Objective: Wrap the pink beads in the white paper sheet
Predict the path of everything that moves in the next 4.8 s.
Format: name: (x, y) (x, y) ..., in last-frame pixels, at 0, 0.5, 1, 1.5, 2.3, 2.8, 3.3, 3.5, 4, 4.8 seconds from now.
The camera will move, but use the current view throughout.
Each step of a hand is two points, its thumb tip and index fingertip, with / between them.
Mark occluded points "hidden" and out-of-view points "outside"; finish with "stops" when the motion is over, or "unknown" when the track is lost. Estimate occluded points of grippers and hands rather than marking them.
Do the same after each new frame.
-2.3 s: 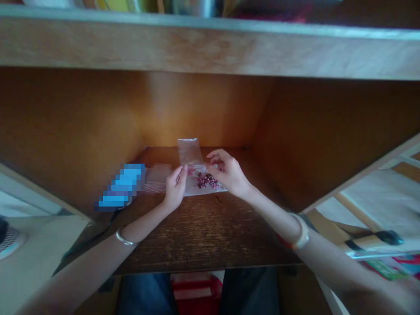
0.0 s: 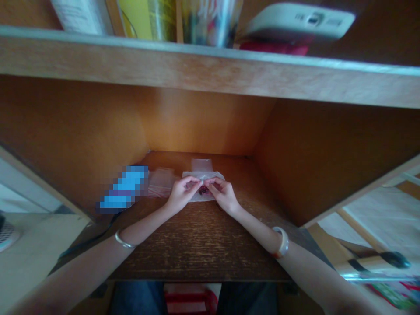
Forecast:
small clear plastic zip bag: (202, 170) (201, 170) (172, 162) (162, 181) stops
left hand: (202, 183)/(202, 184) (201, 183)/(201, 185) (171, 174)/(169, 173) (148, 188)/(150, 177) (190, 188)/(193, 182) (187, 189)/(195, 180) (184, 189)/(191, 177) (182, 182)/(185, 172) (171, 178)/(173, 172) (173, 182)/(177, 168)
right hand: (205, 183)/(205, 184) (202, 185)/(203, 186) (185, 181)/(180, 181) (161, 207)/(157, 197) (219, 178)/(215, 172) (223, 182)/(218, 177) (225, 179)/(220, 176) stops

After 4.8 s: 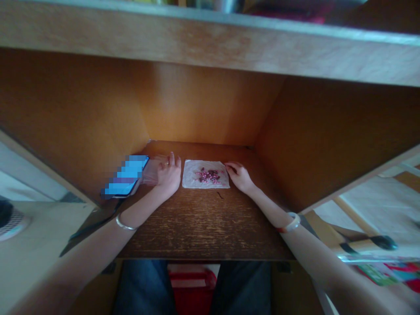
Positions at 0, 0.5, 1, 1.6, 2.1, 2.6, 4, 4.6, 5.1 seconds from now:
small clear plastic zip bag: (160, 168) (159, 168) (158, 167) (210, 175) (203, 170) (207, 160) (213, 158) (220, 168) (215, 166)
left hand: (174, 170)/(178, 158) (171, 171)/(173, 157) (169, 160)/(172, 149) (204, 189)/(212, 173) (196, 176)/(197, 159) (207, 181)/(211, 167) (205, 179)/(212, 169) (205, 179)/(209, 176) (206, 179)/(208, 181)
right hand: (227, 167)/(223, 166) (227, 166)/(222, 166) (229, 164)/(224, 163) (211, 183)/(212, 158) (206, 188)/(203, 186) (215, 174)/(213, 179) (215, 176)/(209, 177) (212, 180)/(208, 180) (212, 181)/(209, 181)

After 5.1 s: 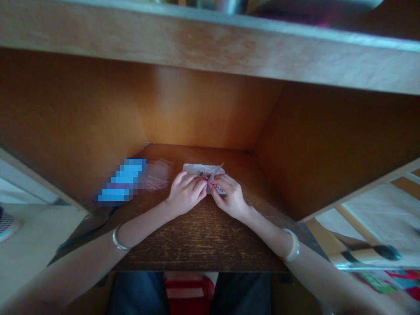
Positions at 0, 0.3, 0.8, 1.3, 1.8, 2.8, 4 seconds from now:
small clear plastic zip bag: (215, 174) (216, 176) (211, 179) (209, 184) (206, 184) (205, 181) (203, 187)
left hand: (204, 185)/(206, 186) (205, 184)/(205, 186) (201, 185)/(207, 180) (209, 196)/(216, 179) (209, 195)/(209, 171) (200, 187)/(205, 167) (206, 196)/(209, 176)
right hand: (211, 187)/(208, 187) (209, 185)/(207, 187) (213, 185)/(211, 186) (212, 192)/(212, 194) (214, 186)/(211, 185) (213, 185)/(210, 185) (215, 195)/(205, 200)

